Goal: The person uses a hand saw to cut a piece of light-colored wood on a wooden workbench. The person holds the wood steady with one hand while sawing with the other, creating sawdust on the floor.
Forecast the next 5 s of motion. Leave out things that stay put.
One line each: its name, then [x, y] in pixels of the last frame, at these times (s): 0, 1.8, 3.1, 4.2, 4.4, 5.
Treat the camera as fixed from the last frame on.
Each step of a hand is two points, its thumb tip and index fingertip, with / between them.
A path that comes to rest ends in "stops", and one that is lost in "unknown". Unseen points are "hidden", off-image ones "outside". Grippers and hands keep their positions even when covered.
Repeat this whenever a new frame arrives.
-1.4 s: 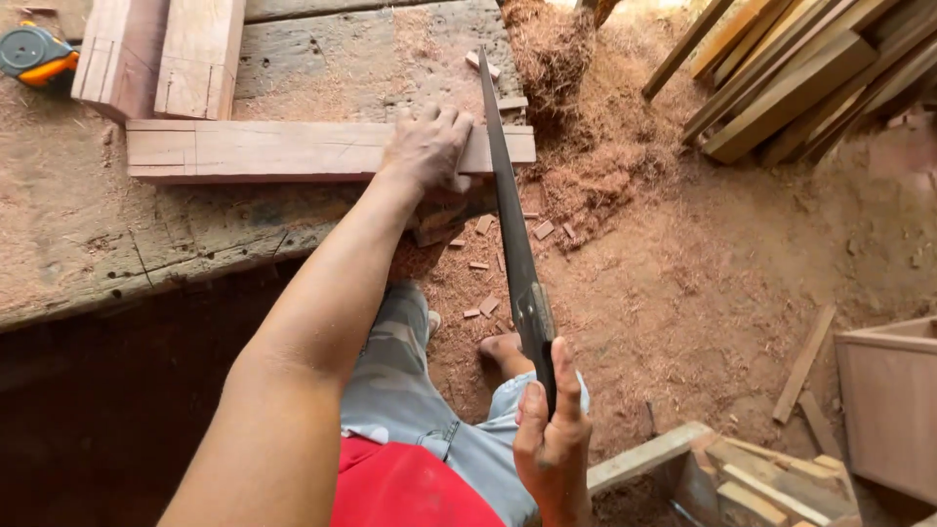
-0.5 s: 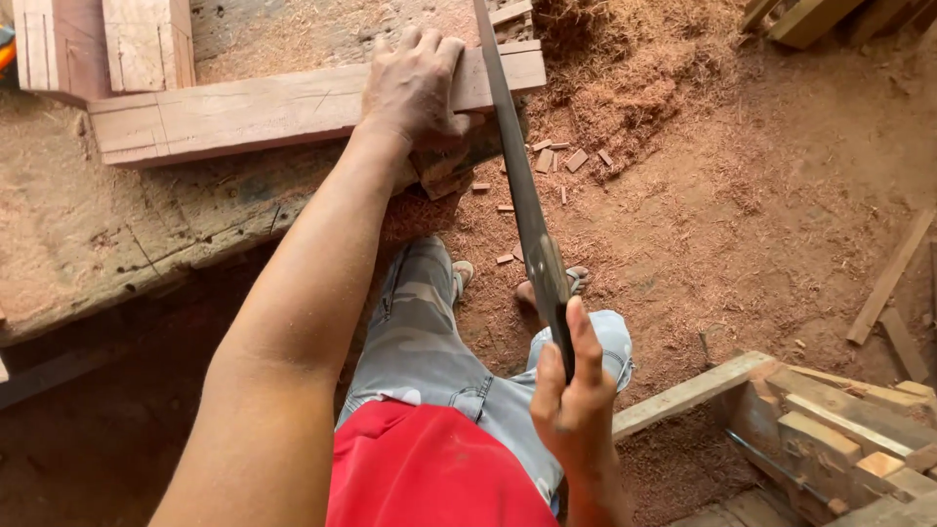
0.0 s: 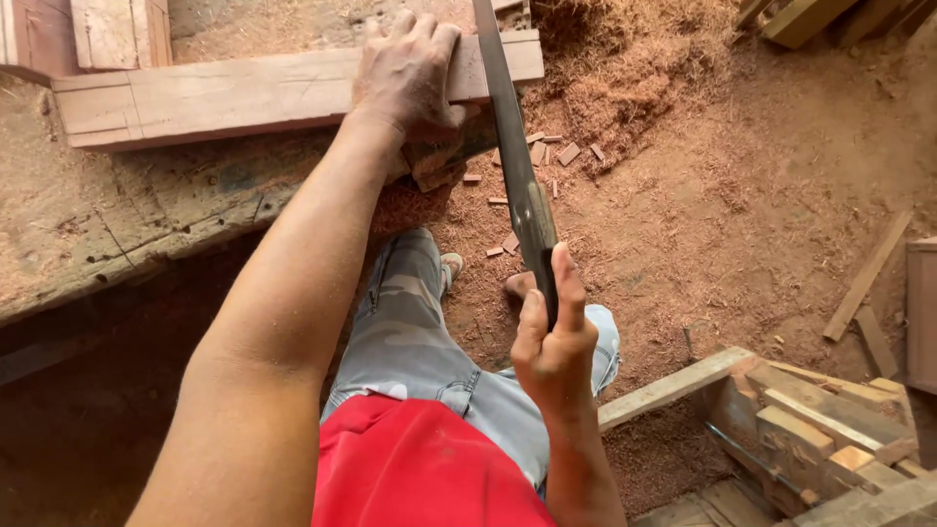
hand saw with black handle: [517, 161] [510, 163] [519, 170] [500, 71] [512, 90] outside
light wooden board with pencil marks: [300, 91] [295, 85] [311, 91] [327, 85] [328, 80] [330, 70]
right hand: [540, 309]/[569, 265] [528, 287]/[561, 248] [537, 327]/[572, 289] [493, 175]/[525, 123] [512, 241]/[551, 198] [503, 146]/[539, 96]

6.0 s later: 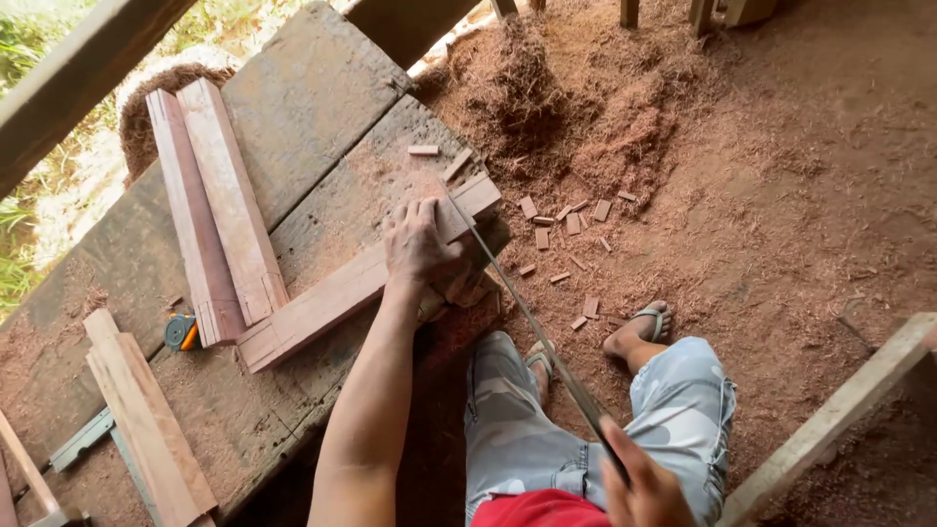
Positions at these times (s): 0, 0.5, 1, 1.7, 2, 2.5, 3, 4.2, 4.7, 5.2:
hand saw with black handle: [539, 334] [460, 211] [463, 207] [533, 318] [462, 205] [487, 234] [441, 160] [504, 261] [463, 201] [547, 327]
right hand: [608, 465]/[619, 431] [495, 290]/[494, 244] [490, 277]/[494, 240] [598, 445]/[607, 405] [496, 279]/[502, 244] [524, 315]/[529, 271] [501, 262]/[504, 230] [539, 343]/[545, 298] [494, 268]/[496, 231] [636, 483]/[645, 444]

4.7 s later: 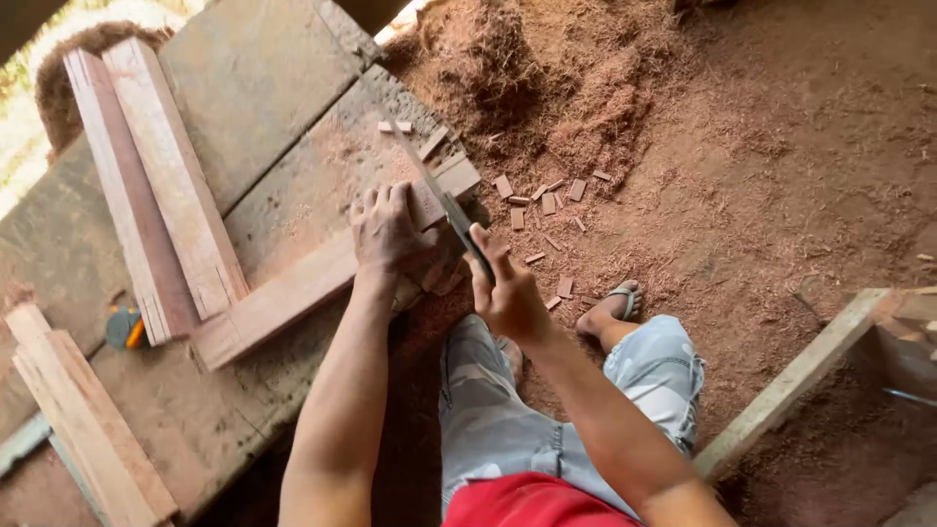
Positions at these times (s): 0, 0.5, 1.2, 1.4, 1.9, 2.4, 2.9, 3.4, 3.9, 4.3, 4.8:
hand saw with black handle: [439, 195] [525, 327] [473, 241] [531, 326] [446, 189] [470, 234] [519, 302] [456, 210] [463, 203] [565, 155] [629, 273]
left hand: [434, 231]/[408, 188] [437, 232]/[414, 188] [445, 225]/[415, 193] [441, 228]/[414, 187] [440, 225]/[415, 187] [445, 228]/[413, 187] [444, 227]/[416, 185] [437, 224]/[414, 181] [444, 218]/[414, 173] [440, 214]/[412, 176] [428, 198]/[383, 169]
right hand: [471, 266]/[473, 228] [611, 485]/[622, 448] [522, 341]/[528, 297] [599, 461]/[606, 421] [479, 262]/[484, 216] [516, 325]/[520, 284] [572, 408]/[581, 368] [486, 278]/[489, 237] [491, 277]/[495, 238] [618, 318]/[638, 281] [661, 378]/[683, 346]

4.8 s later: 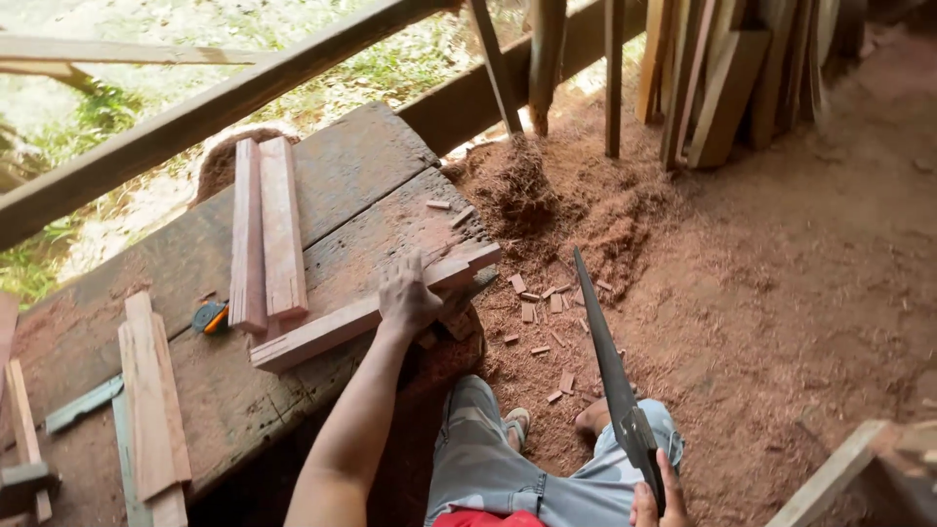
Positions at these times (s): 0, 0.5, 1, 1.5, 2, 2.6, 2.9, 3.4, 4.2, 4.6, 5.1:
hand saw with black handle: [615, 378] [531, 339] [491, 320] [506, 355] [518, 371] [476, 301] [516, 372] [448, 253] [456, 257] [538, 407] [462, 262]
light wooden board with pencil marks: [373, 310] [361, 295] [358, 301] [359, 300] [365, 308] [357, 311] [357, 308] [359, 310] [360, 302] stops
left hand: [454, 281]/[425, 253] [430, 282]/[419, 263] [456, 280]/[434, 267] [453, 281]/[439, 271] [455, 283]/[443, 274] [454, 280]/[440, 279] [449, 274]/[438, 276] [452, 274]/[439, 274] [455, 282]/[441, 270] [465, 288]/[445, 277] [456, 281]/[447, 275]
right hand: [642, 486]/[662, 454] [584, 456]/[598, 416] [537, 413]/[549, 367] [566, 480]/[576, 431] [584, 508]/[594, 467] [524, 415]/[533, 376] [573, 513]/[585, 480] [487, 345]/[494, 310] [475, 321]/[480, 287] outside [477, 309]/[482, 275]

